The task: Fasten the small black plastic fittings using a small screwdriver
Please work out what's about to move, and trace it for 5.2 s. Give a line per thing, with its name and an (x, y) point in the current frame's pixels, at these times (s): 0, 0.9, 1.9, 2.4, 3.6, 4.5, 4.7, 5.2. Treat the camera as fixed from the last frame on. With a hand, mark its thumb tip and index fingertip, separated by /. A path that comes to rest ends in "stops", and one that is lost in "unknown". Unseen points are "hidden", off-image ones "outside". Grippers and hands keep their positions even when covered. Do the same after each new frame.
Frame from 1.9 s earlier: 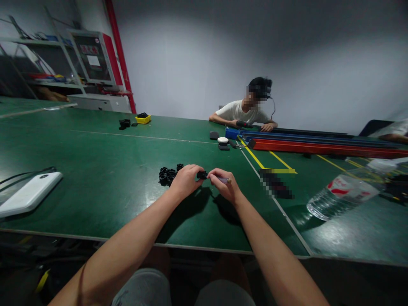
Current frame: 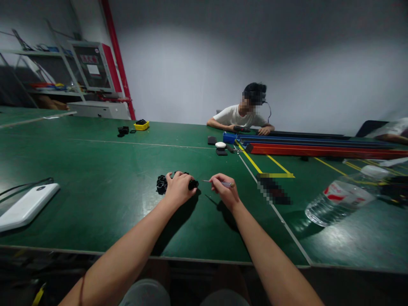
left hand: (195, 188)/(194, 183) (199, 185)/(206, 188) (201, 188)/(208, 194) (199, 189)/(204, 186) (194, 187)/(198, 185) (195, 186)/(198, 184) (195, 183)/(197, 180) (179, 170)/(184, 168)
right hand: (212, 179)/(210, 183) (205, 183)/(202, 182) (206, 183)/(206, 186) (219, 179)/(218, 180) (219, 178)/(218, 179) (214, 176)/(213, 179) stops

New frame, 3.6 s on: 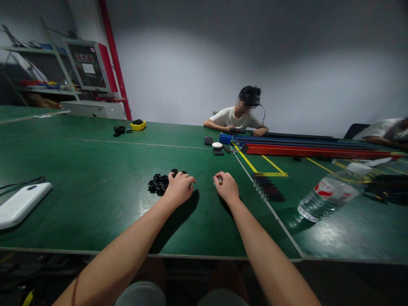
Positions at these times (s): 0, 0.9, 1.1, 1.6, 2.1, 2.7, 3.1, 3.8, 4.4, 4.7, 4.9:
left hand: (191, 186)/(195, 184) (192, 186)/(195, 184) (192, 182)/(194, 179) (176, 170)/(181, 168) (191, 183)/(189, 175) (187, 181)/(184, 175) (186, 177)/(181, 170) (178, 171)/(182, 166) (196, 189)/(201, 172) (201, 195)/(203, 179) (204, 194)/(203, 180)
right hand: (215, 177)/(214, 179) (211, 175)/(210, 178) (211, 174)/(210, 178) (211, 174)/(210, 177) (210, 174)/(209, 178) (208, 175)/(207, 179) (207, 176)/(206, 180) (219, 171)/(217, 173) (220, 170)/(218, 173) (218, 171)/(215, 173) (219, 169)/(216, 169)

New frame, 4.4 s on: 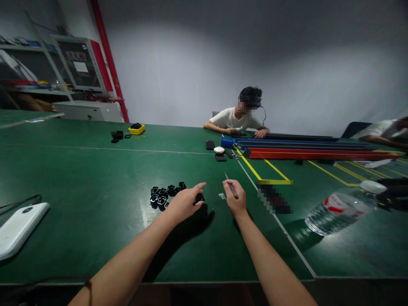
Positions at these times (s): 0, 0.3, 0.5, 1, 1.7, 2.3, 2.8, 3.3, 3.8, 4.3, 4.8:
small screwdriver: (231, 187) (229, 188) (230, 187) (229, 189) (235, 187) (230, 189) (229, 189) (228, 189) (227, 188) (222, 191) (221, 193)
small black plastic fitting: (199, 198) (201, 203) (204, 203) (204, 202) (204, 200) (205, 201) stops
left hand: (201, 202)/(206, 184) (206, 208)/(207, 190) (209, 206)/(208, 191) (204, 208)/(204, 200) (203, 204)/(207, 193) (204, 206)/(207, 195) (207, 200)/(206, 193) (203, 196)/(204, 193) (203, 196)/(205, 194) (209, 199)/(211, 192) (211, 199)/(212, 197)
right hand: (225, 182)/(223, 184) (223, 183)/(220, 184) (225, 182)/(221, 180) (223, 180)/(218, 181) (226, 185)/(229, 188) (225, 195)/(226, 193) (224, 195)/(224, 194) (224, 196)/(223, 192) (224, 194)/(222, 191) (210, 194)/(218, 192) (210, 198)/(218, 194)

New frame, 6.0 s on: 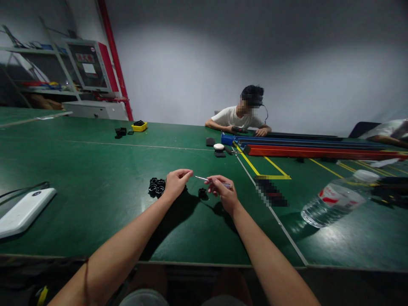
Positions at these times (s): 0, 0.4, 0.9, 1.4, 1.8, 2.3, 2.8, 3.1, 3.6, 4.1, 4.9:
left hand: (193, 172)/(192, 174) (193, 172)/(194, 172) (194, 173)/(195, 172) (194, 174)/(196, 171) (193, 173)/(195, 170) (193, 175)/(197, 173) (192, 174)/(195, 170) (193, 174)/(196, 170) (193, 175)/(197, 171) (193, 174)/(196, 170) (205, 197)/(202, 187)
right hand: (212, 178)/(207, 180) (210, 179)/(205, 177) (206, 182)/(202, 179) (206, 183)/(202, 179) (205, 185)/(202, 179) (207, 182)/(203, 180) (206, 185)/(202, 181) (207, 184)/(202, 179) (206, 183)/(203, 179) (206, 185)/(202, 181) (212, 177)/(209, 177)

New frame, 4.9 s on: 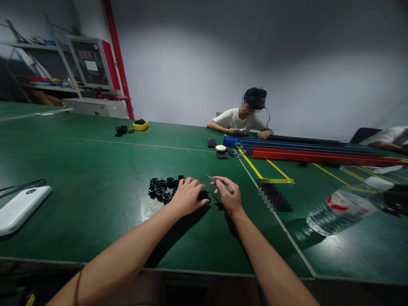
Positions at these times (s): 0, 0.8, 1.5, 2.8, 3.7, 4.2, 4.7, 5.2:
small screwdriver: (222, 184) (221, 188) (219, 191) (216, 194) stops
small black plastic fitting: (203, 196) (196, 182) (196, 182) (198, 185) stops
left hand: (208, 200)/(205, 189) (197, 187)/(199, 178) (199, 188)/(200, 177) (200, 191)/(201, 179) stops
right hand: (216, 180)/(212, 179) (217, 185)/(212, 187) (214, 189)/(209, 192) (208, 192)/(203, 194) stops

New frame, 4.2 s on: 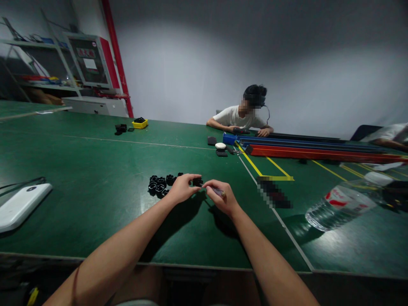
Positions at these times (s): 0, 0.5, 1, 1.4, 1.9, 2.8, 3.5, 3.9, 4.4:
small screwdriver: (214, 190) (215, 190) (214, 190) (214, 190) (229, 179) (225, 180) stops
small black plastic fitting: (198, 182) (197, 182) (197, 182) (197, 183) (188, 174) (184, 191) (184, 187) hidden hidden
left hand: (199, 188)/(201, 176) (199, 188)/(201, 176) (199, 188)/(201, 176) (199, 188)/(200, 177) (193, 176)/(193, 171) (185, 198)/(187, 191) (180, 193)/(183, 192) (167, 175)/(169, 171) (161, 174)/(159, 178)
right hand: (207, 188)/(203, 190) (208, 189)/(203, 190) (207, 189)/(202, 191) (207, 189)/(202, 191) (227, 175)/(222, 177) (221, 177)/(217, 178) stops

